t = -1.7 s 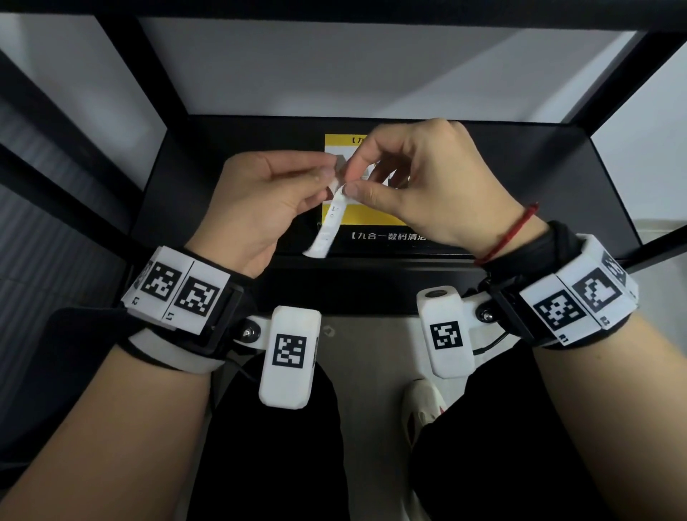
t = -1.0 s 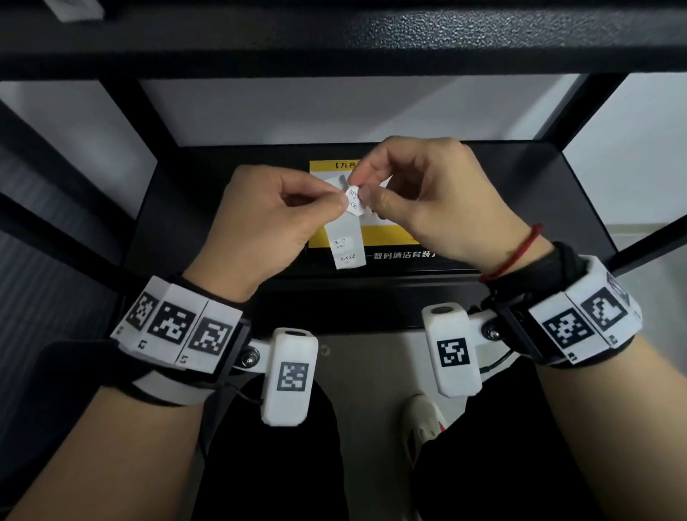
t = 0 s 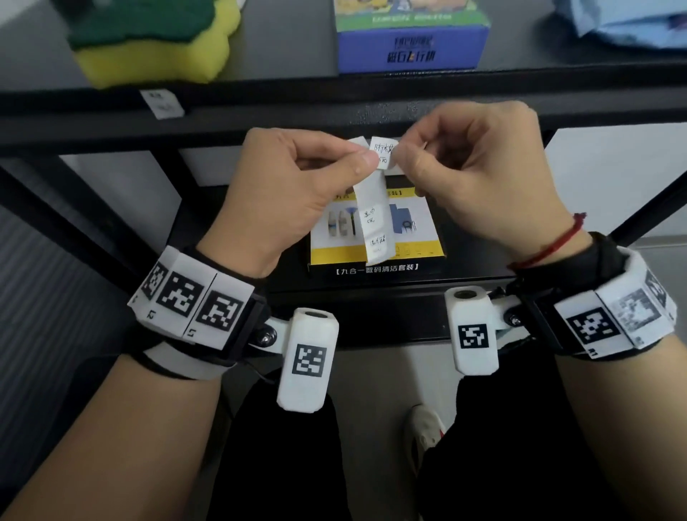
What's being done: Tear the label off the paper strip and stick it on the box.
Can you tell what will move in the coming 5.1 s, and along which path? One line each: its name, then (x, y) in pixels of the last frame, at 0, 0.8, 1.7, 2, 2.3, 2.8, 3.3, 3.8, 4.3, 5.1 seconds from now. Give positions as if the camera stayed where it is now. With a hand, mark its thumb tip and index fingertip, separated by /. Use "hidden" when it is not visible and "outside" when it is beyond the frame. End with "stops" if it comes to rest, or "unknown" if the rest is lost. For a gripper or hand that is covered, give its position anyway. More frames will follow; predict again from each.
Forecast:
white backing paper strip: (371, 200) (391, 157) (374, 184) (376, 177) (378, 175) (377, 173) stops
small white handwritten label: (383, 154) (401, 108) (397, 108) (399, 103) stops
small white handwritten label: (371, 218) (392, 177) (371, 200) (371, 197) (375, 193) (373, 191) stops
small white handwritten label: (377, 244) (396, 209) (369, 234) (368, 231) (373, 229) (371, 227) (373, 227) (372, 226) stops
left hand: (373, 159)/(372, 158) (396, 93)/(391, 111) (388, 85)/(384, 138) (391, 85)/(386, 137) (394, 79)/(387, 136) (394, 74)/(386, 133) (396, 72)/(385, 133) (394, 74)/(384, 133) (396, 74)/(385, 133) (393, 75)/(383, 127)
right hand: (402, 147)/(404, 162) (423, 85)/(423, 106) (414, 79)/(422, 108) (419, 78)/(424, 103) (415, 75)/(423, 103) (418, 76)/(425, 104) (418, 69)/(427, 100) (418, 67)/(427, 102) (422, 69)/(443, 109) (424, 71)/(443, 109)

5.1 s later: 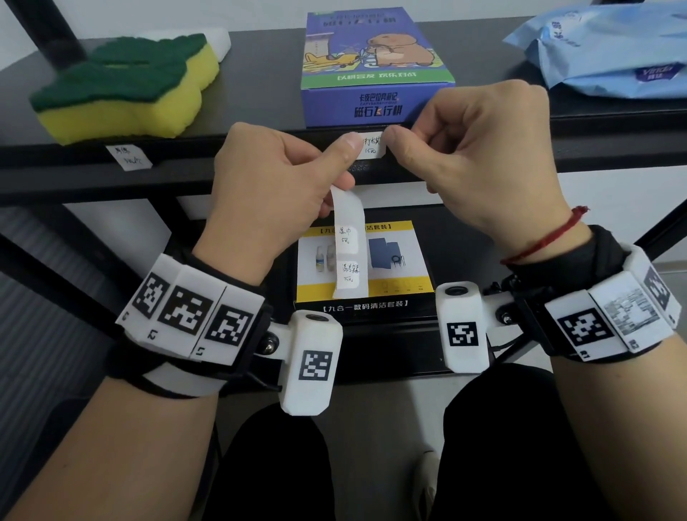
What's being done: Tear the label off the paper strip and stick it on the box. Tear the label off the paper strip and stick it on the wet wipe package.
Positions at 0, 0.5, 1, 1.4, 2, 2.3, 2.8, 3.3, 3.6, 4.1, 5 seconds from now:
white backing paper strip: (349, 218) (342, 220) (345, 217) (346, 224) (338, 257) (330, 262) (327, 265) (325, 278) (324, 280) (327, 279) (334, 297)
small white handwritten label: (347, 236) (338, 239) (343, 235) (342, 244) (337, 273) (327, 273) (327, 272) (326, 277) (324, 276) (326, 273) (331, 277)
small white handwritten label: (349, 273) (338, 273) (344, 270) (341, 279) (345, 297) (331, 299) (325, 299) (324, 301) (324, 299) (327, 295) (341, 327)
left hand: (361, 127)/(353, 176) (354, 128)/(345, 179) (356, 134)/(346, 176) (355, 149)/(348, 187) (333, 279)/(315, 246) (322, 295)/(311, 261) (322, 290)/(310, 255) (321, 294)/(316, 258) (317, 290)/(315, 259) (321, 285)/(319, 256) (333, 289)/(333, 278)
right hand: (393, 122)/(416, 157) (399, 126)/(421, 160) (386, 136)/(414, 160) (385, 153)/(409, 186) (342, 241)/(346, 261) (334, 246)/(339, 266) (322, 281)/(324, 253) (324, 277)/(320, 262) (322, 274)/(324, 265) (329, 268)/(331, 264) (339, 267)/(336, 265)

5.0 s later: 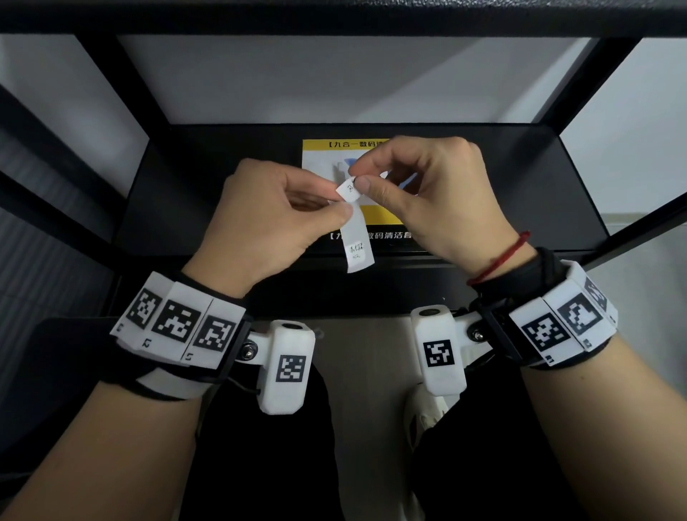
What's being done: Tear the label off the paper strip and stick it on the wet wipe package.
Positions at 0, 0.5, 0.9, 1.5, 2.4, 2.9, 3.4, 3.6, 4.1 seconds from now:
white backing paper strip: (351, 215) (376, 188) (506, 196) outside outside outside outside stops
small white handwritten label: (349, 189) (375, 158) (514, 154) outside outside outside outside stops
small white handwritten label: (357, 252) (379, 230) (505, 243) outside outside outside outside stops
left hand: (350, 205)/(351, 190) (368, 166)/(371, 159) (506, 170)/(508, 151) outside outside outside outside outside outside
right hand: (360, 177)/(356, 173) (388, 165)/(392, 170) (525, 169)/(533, 184) outside outside outside outside outside outside

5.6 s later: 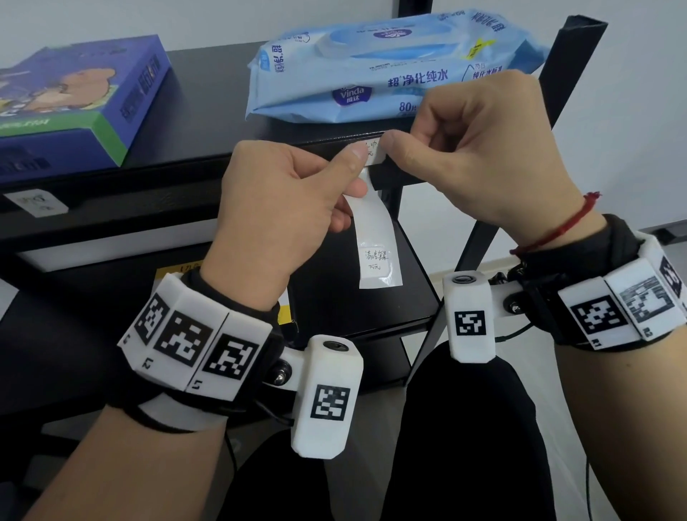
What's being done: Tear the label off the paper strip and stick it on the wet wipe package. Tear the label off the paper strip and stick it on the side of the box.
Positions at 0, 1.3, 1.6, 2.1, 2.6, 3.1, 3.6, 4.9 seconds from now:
white backing paper strip: (372, 220) (295, 307) (247, 304) (221, 309) (198, 330) (191, 346) outside hidden
small white handwritten label: (376, 261) (302, 339) (254, 330) (238, 343) (219, 343) (205, 357) (10, 393) (223, 382)
left hand: (363, 139)/(364, 187) (296, 291)/(293, 286) (239, 316)/(236, 310) (231, 325)/(230, 326) (209, 333)/(221, 332) (195, 343)/(207, 344) outside (205, 384)/(201, 377)
right hand: (391, 133)/(421, 160) (304, 293)/(325, 310) (250, 294)/(266, 311) (225, 343)/(240, 312) (209, 360)/(207, 328) (197, 365)/(198, 347) (25, 386)/(23, 380) (224, 382)/(232, 379)

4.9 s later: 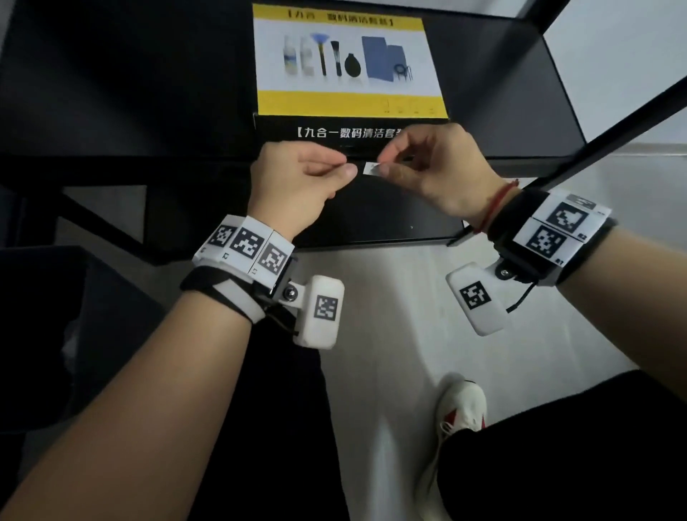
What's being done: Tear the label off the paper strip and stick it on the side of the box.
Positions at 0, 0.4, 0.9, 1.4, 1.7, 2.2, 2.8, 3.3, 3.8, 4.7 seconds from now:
small white handwritten label: (372, 169) (359, 172) (352, 177) (353, 176) (351, 172) (353, 168) stops
left hand: (352, 166)/(343, 158) (349, 171)/(344, 164) (344, 172)/(349, 174) (345, 172)/(346, 172) (346, 166)/(346, 167) (349, 158)/(354, 160) (345, 160)/(343, 159) stops
right hand: (376, 168)/(383, 167) (364, 170)/(367, 169) (367, 176)/(368, 155) (363, 175)/(364, 180) (360, 169)/(361, 179) (359, 159)/(363, 176) (361, 158)/(364, 175) (360, 157)/(364, 176) (359, 156)/(364, 178) (361, 154)/(372, 180)

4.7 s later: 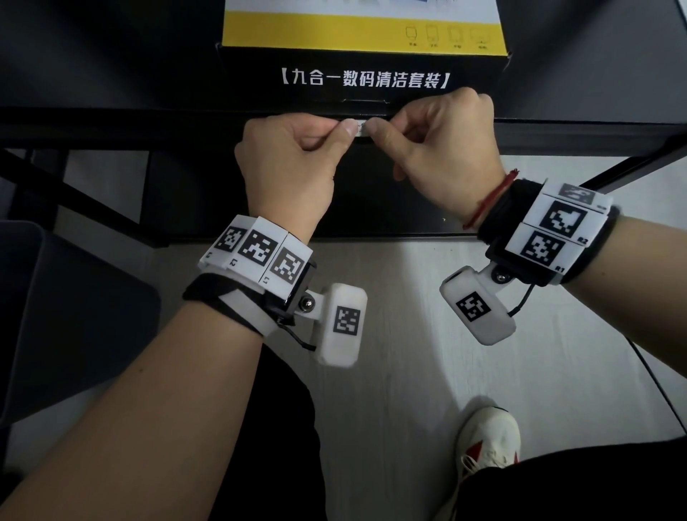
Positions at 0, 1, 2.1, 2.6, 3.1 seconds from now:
left hand: (351, 116)/(353, 122) (346, 119)/(344, 128) (347, 113)/(344, 122) (347, 112)/(341, 122) (362, 122)/(354, 141)
right hand: (372, 112)/(387, 151) (373, 122)/(389, 153) (377, 125)/(395, 155) (373, 130)/(392, 158) (364, 168)/(382, 185)

